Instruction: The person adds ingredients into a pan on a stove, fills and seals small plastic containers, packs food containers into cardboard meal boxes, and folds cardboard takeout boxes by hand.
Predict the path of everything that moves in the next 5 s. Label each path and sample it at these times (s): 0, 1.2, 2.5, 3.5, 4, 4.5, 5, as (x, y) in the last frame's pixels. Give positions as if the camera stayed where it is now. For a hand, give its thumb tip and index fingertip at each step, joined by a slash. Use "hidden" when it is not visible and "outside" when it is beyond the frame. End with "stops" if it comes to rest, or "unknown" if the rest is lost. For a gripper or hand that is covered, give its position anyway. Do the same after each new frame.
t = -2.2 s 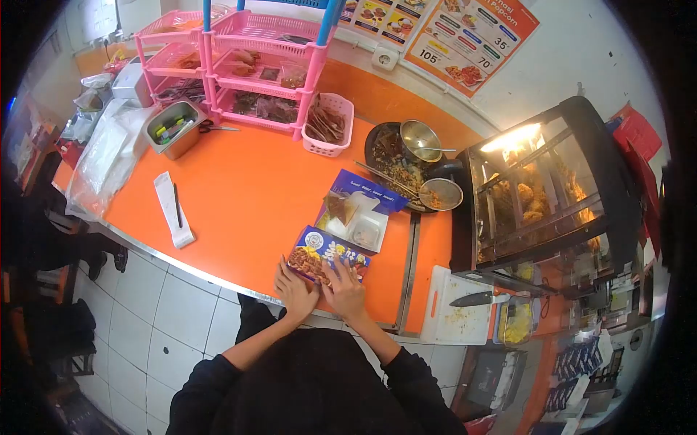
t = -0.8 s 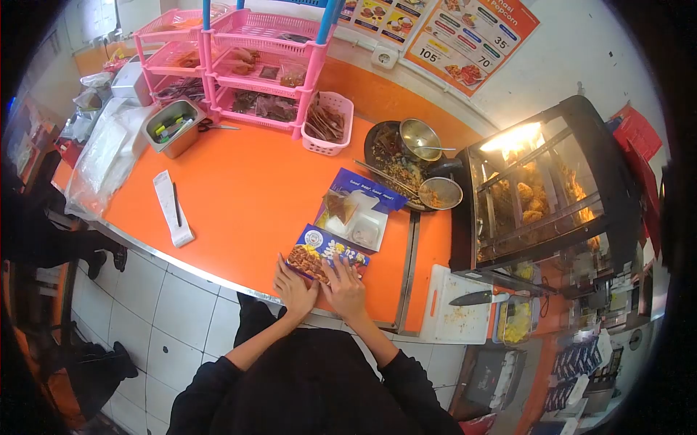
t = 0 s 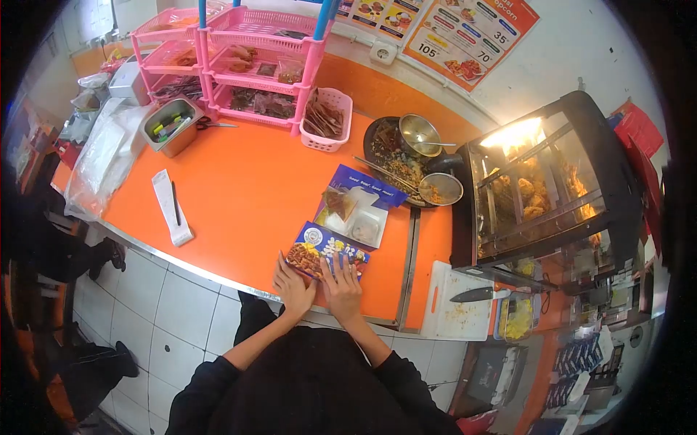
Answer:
blue printed meal box: (328, 253) (326, 254) (326, 254) (330, 252) (320, 265) stops
left hand: (314, 279)/(277, 255) (314, 278)/(277, 255) (312, 276)/(277, 253) (314, 277)/(324, 257) (314, 274)/(320, 252) (315, 209)/(319, 202) (317, 211)/(319, 196)
right hand: (322, 280)/(324, 259) (321, 280)/(324, 259) (319, 278)/(324, 260) (332, 288)/(324, 261) (330, 281)/(340, 257) (329, 210)/(335, 192) (343, 211)/(351, 202)

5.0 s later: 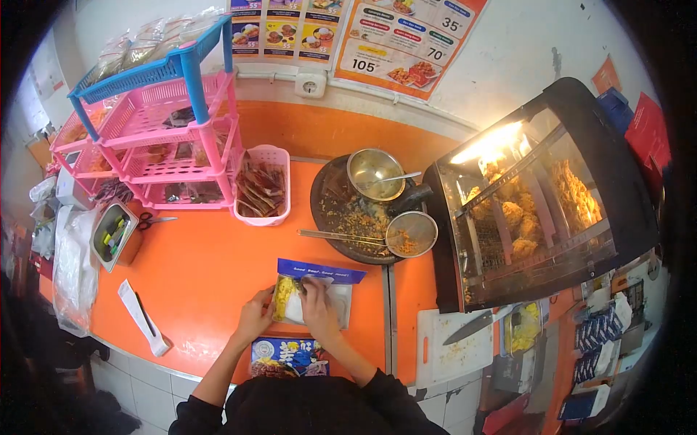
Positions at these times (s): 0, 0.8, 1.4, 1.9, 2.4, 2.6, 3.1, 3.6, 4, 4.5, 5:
blue printed meal box: (314, 297) (313, 287) (308, 302) (310, 296) (310, 300) (311, 301) (309, 304) (313, 285) (314, 276) stops
left hand: (273, 305)/(272, 287) (279, 266)/(261, 235) (276, 299)/(273, 285) (270, 296)/(273, 282) (275, 316)/(276, 289) (270, 322)/(276, 291) (283, 330)/(273, 296) (288, 306)/(280, 281) (298, 296)/(262, 271) (300, 302)/(264, 277) (299, 298)/(262, 278)
right hand: (300, 298)/(307, 287) (354, 280)/(360, 255) (343, 304)/(351, 290) (350, 303)/(352, 292) (352, 310)/(346, 301) (351, 312)/(344, 303) (335, 334)/(331, 310) (313, 311)/(322, 287) (311, 301)/(319, 280) stops

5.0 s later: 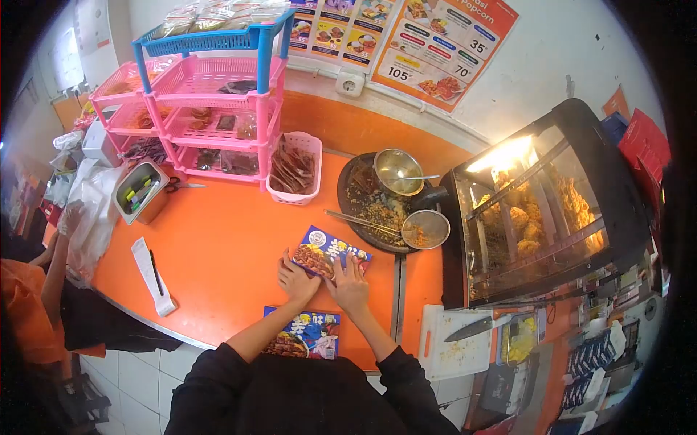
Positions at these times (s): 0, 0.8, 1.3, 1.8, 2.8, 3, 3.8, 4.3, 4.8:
blue printed meal box: (303, 333) (303, 333) (303, 333) (303, 333) (262, 331) (229, 305) (192, 270) (173, 249) (179, 250)
blue printed meal box: (331, 256) (330, 257) (334, 256) (332, 260) (255, 312) (221, 283) (171, 232) (164, 228) (167, 228)
left hand: (315, 276)/(283, 251) (312, 276)/(284, 250) (312, 262)/(303, 239) (310, 269)/(307, 259) (232, 331)/(224, 311) (196, 300)/(193, 284) (153, 233)/(155, 225) (118, 250)/(118, 240) (142, 290)/(131, 267)
right hand: (326, 277)/(339, 258) (327, 281)/(337, 259) (329, 281)/(330, 258) (344, 277)/(360, 261) (281, 325)/(282, 314) (244, 288)/(245, 280) (178, 230)/(186, 227) (182, 233)/(193, 232) (190, 233)/(197, 230)

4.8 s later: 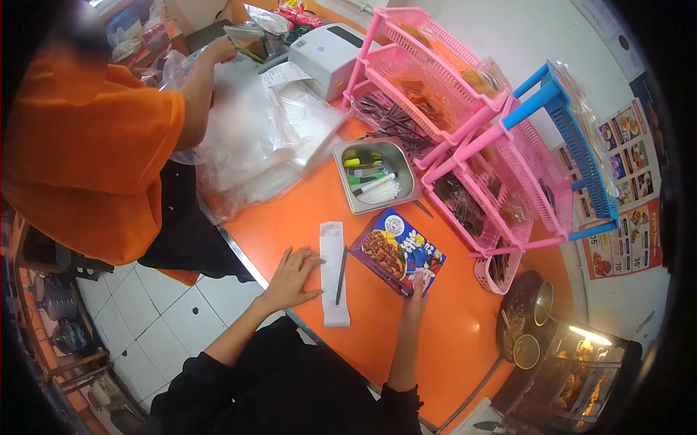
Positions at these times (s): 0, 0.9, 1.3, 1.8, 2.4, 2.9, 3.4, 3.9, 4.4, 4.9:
bunch of wrapped black plastic cutlery: hidden hidden hidden hidden hidden hidden hidden hidden (320, 100) (341, 112)
left hand: (320, 292)/(321, 261) (382, 116)/(383, 112) (376, 100)/(375, 97) (371, 89)/(368, 84) (365, 99)/(359, 85) (376, 104)/(378, 91) (385, 103)/(386, 96) (367, 114)/(370, 109) (312, 118)/(312, 102) (361, 119)/(342, 106)
right hand: (421, 276)/(419, 269) (472, 257)/(476, 249) (468, 257)/(467, 253) (439, 222)/(438, 213) (377, 127)/(392, 131) (383, 128)/(381, 120) (378, 131)/(376, 118) (379, 136)/(376, 127) (381, 133)/(380, 126) (373, 123)/(382, 107)

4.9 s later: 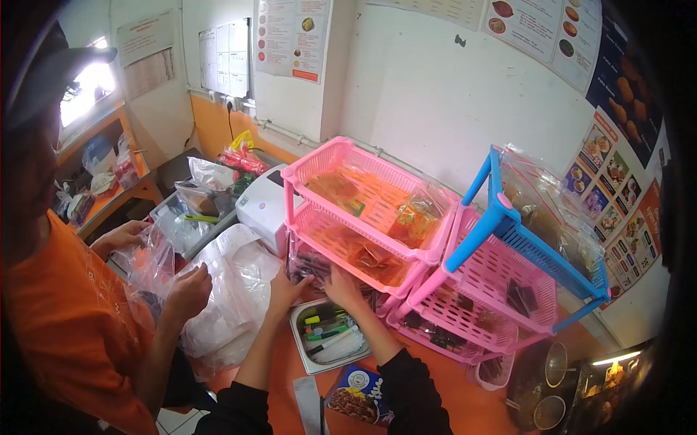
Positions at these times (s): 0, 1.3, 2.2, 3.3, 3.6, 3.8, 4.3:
blue printed meal box: (362, 395) (362, 395) (380, 408) outside stops
white paper receipt: (309, 405) (309, 405) (309, 405) (309, 405) (309, 405) (313, 416) (330, 431)
bunch of wrapped black plastic cutlery: (292, 272) (241, 324) hidden (368, 418) (368, 418) (368, 418) hidden
left hand: (311, 277)/(293, 264) (253, 319)/(253, 322) (384, 429)/(395, 396) outside outside outside outside
right hand: (326, 274)/(332, 255) (310, 280)/(313, 275) outside/(458, 429) outside outside outside outside

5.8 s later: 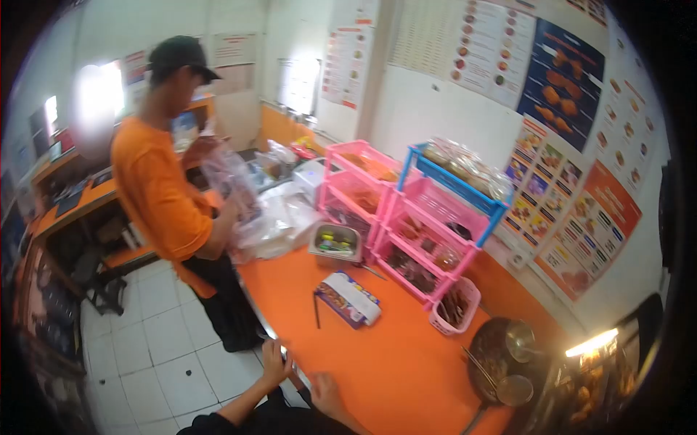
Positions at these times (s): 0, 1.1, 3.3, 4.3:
left hand: (290, 352)/(287, 341) outside unknown
right hand: (313, 385)/(311, 376) outside unknown

